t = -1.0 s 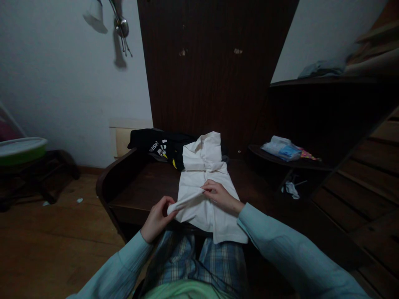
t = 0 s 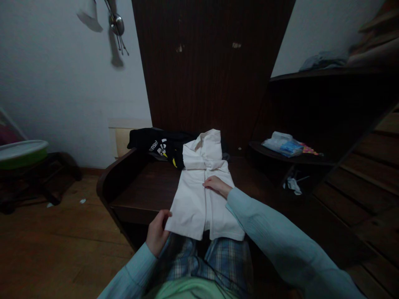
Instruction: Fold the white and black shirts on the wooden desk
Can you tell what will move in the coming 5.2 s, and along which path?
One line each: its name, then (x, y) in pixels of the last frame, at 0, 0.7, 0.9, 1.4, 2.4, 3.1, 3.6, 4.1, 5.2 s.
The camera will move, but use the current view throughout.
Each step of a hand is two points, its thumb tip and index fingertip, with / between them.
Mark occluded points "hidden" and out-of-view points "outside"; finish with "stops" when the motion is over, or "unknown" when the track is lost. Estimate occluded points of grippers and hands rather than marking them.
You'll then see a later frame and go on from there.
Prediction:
left hand: (171, 224)/(171, 219) (171, 222)/(173, 214) (170, 224)/(176, 216) (169, 224)/(176, 212) (189, 215)/(186, 197) (190, 232)/(200, 211) (184, 211)/(194, 201) (187, 215)/(195, 208) (185, 193)/(183, 187)
right hand: (203, 186)/(205, 187) (205, 191)/(208, 187) (204, 199)/(210, 194) (208, 214)/(211, 207) (205, 177)/(205, 178) (202, 180)/(206, 180) (201, 177)/(205, 178) (200, 180)/(200, 184) (206, 191)/(201, 189)

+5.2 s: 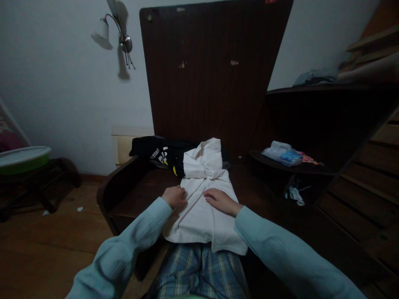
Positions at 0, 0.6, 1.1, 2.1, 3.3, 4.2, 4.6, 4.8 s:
left hand: (185, 203)/(183, 196) (180, 174)/(177, 176) (189, 190)/(187, 188) (198, 234)/(200, 228) (176, 216)/(175, 213) (201, 229)/(205, 219) stops
right hand: (206, 201)/(202, 199) (186, 204)/(182, 199) (181, 203)/(178, 198) (203, 179)/(202, 179) (208, 190)/(208, 187) (217, 188)/(215, 188) stops

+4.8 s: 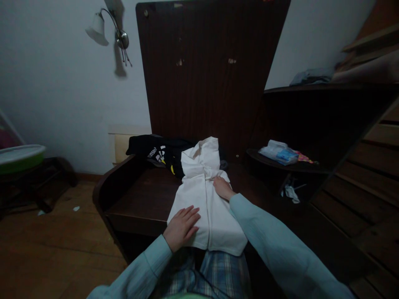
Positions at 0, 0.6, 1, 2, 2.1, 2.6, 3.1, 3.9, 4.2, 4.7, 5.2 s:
white shirt: (204, 199) (206, 202) (205, 203) (207, 204) stops
left hand: (197, 229)/(201, 219) (207, 226)/(208, 222) (220, 254)/(219, 220) (191, 214)/(195, 206) (189, 215)/(191, 203) stops
right hand: (216, 183)/(213, 183) (210, 199)/(208, 191) (212, 196)/(210, 197) unknown

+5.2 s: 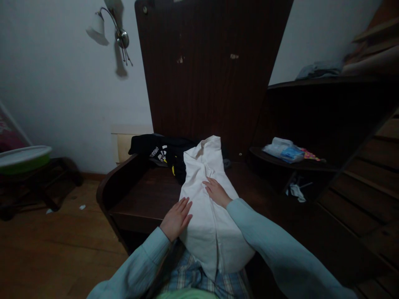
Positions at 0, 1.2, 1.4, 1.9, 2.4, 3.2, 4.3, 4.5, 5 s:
left hand: (191, 216)/(193, 204) (181, 200)/(179, 203) (183, 199)/(180, 202) (182, 201)/(181, 198) (197, 206)/(196, 206) (209, 201)/(212, 194) (214, 201)/(215, 193) stops
right hand: (207, 187)/(202, 183) (205, 188)/(202, 184) (205, 188)/(202, 183) (206, 188)/(202, 184) (222, 176)/(218, 174) (232, 190)/(234, 192) (220, 248)/(225, 258) (219, 241)/(223, 252) (220, 233)/(221, 236)

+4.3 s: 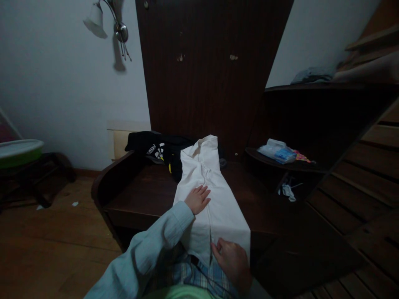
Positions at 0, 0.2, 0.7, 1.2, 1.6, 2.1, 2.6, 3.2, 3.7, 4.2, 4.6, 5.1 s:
white shirt: (207, 199) (207, 199) (207, 200) (207, 198) (206, 199) (207, 203) (208, 215) (205, 214) (206, 209) stops
left hand: (209, 199)/(210, 191) (209, 199)/(210, 191) (209, 199)/(210, 192) (209, 199)/(210, 191) (209, 199)/(210, 191) (212, 208)/(210, 197) (213, 223)/(211, 206) unknown
right hand: (213, 243)/(218, 253) (212, 237)/(216, 247) (214, 229)/(214, 232) (215, 227)/(212, 227) (215, 225)/(212, 229) (220, 222)/(219, 208) (220, 208)/(218, 209) (193, 162)/(192, 163) (199, 163)/(199, 164) (199, 162)/(198, 163) (210, 161)/(208, 160) (208, 162)/(207, 160)

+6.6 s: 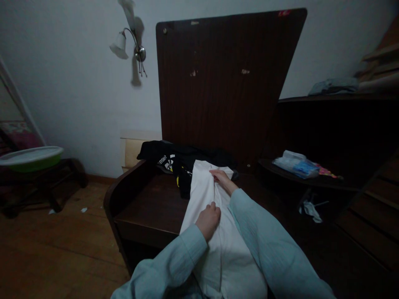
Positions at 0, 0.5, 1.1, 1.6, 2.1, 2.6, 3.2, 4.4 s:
left hand: (216, 216)/(218, 216) (213, 215)/(217, 216) (216, 216)/(219, 217) (212, 211)/(212, 216) (196, 194)/(191, 200) (193, 195)/(192, 198) (195, 212)/(196, 201) (200, 177)/(198, 174)
right hand: (211, 175)/(209, 174) (212, 175)/(211, 174) (212, 179)/(210, 173) (202, 191)/(202, 185) (202, 190)/(204, 182) (203, 190)/(204, 183) (213, 186)/(210, 183) (224, 180)/(224, 179)

